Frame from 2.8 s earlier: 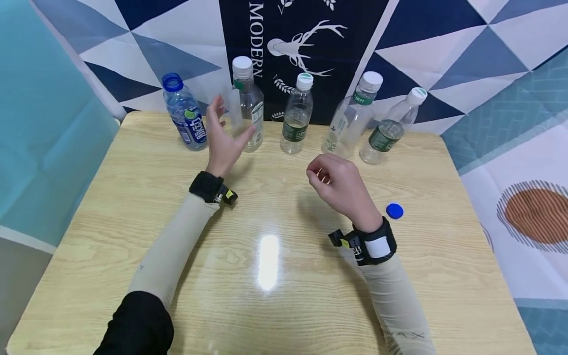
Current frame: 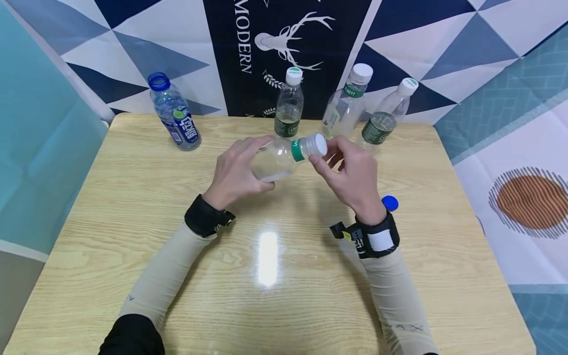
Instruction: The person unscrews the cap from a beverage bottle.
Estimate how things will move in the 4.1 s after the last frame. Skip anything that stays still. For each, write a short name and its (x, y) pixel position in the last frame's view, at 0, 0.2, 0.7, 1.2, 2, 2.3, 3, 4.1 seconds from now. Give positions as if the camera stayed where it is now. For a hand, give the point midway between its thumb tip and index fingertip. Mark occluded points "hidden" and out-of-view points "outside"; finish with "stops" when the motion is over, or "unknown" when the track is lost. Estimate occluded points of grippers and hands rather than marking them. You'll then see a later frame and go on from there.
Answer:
large clear bottle with green neck band: (271, 161) (275, 164) (277, 169) (276, 168) (278, 173) (278, 172) (276, 168) (274, 167)
wide white bottle cap: (318, 145) (328, 151) hidden hidden hidden hidden hidden hidden
left hand: (283, 162) (288, 165) (293, 169) (293, 167) (295, 175) (294, 173) (289, 167) (290, 168)
right hand: (328, 155) (332, 154) (346, 156) (352, 160) (350, 162) (351, 160) (346, 153) (344, 156)

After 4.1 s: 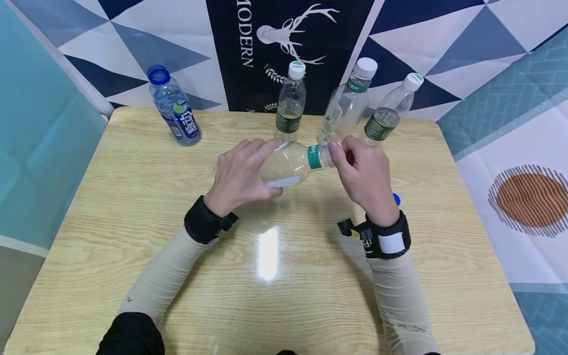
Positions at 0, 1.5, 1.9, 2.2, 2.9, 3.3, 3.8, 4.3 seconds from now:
right hand: (347, 154) (348, 149) (348, 146) (346, 147) (348, 143) (347, 146) (343, 143) (340, 141)

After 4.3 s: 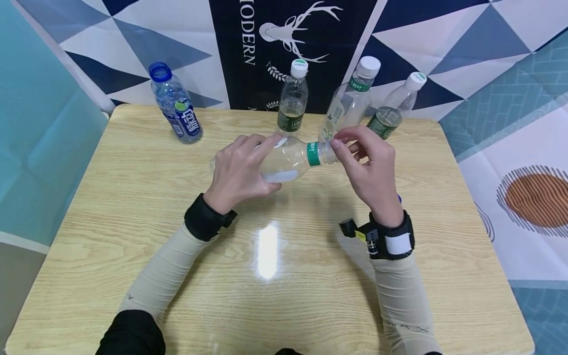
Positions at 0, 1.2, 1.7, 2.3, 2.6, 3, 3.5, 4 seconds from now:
large clear bottle with green neck band: (274, 160) (275, 159) (275, 158) (276, 156) (278, 156) (275, 156) (272, 152) (268, 149)
wide white bottle cap: (336, 150) (339, 149) (366, 158) (398, 202) (400, 216) (400, 216) hidden hidden
left hand: (289, 159) (290, 159) (289, 158) (288, 157) (290, 157) (287, 156) (284, 153) (280, 149)
right hand: (343, 139) (344, 147) (371, 157) (406, 202) (407, 217) (408, 215) (390, 186) (342, 160)

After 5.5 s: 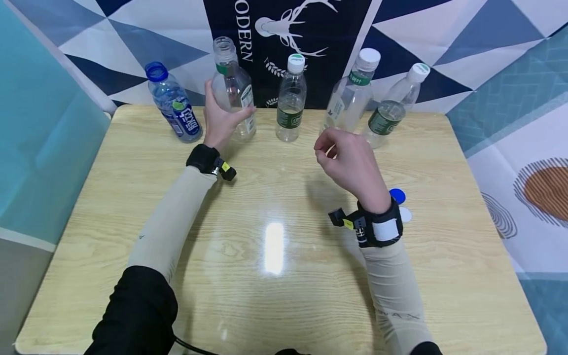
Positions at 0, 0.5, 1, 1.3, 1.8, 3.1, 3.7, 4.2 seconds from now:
small clear bottle with dark green label: (291, 102) (291, 102) (291, 102) (291, 102) (291, 102) (291, 101) (293, 101) (286, 120)
small white bottle cap with green print: (296, 62) (296, 62) (296, 62) (296, 62) (296, 62) (296, 62) (304, 62) (302, 83)
left hand: (248, 91) (246, 94) (244, 97) (236, 100) (253, 130) (302, 96) (309, 95) (302, 119)
right hand: (328, 151) (326, 152) (323, 154) (323, 154) (317, 156) (366, 144) (362, 146) (355, 148)

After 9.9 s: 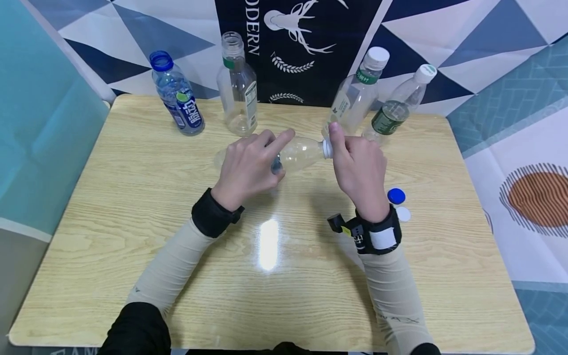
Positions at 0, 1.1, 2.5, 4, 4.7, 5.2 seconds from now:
small white bottle cap with green print: (328, 148) (326, 153) (326, 152) (326, 145) (331, 144) (366, 150)
left hand: (294, 150) (301, 164) (301, 162) (297, 155) stops
right hand: (347, 147) (346, 151) (344, 149) (333, 138) (338, 143) (372, 152)

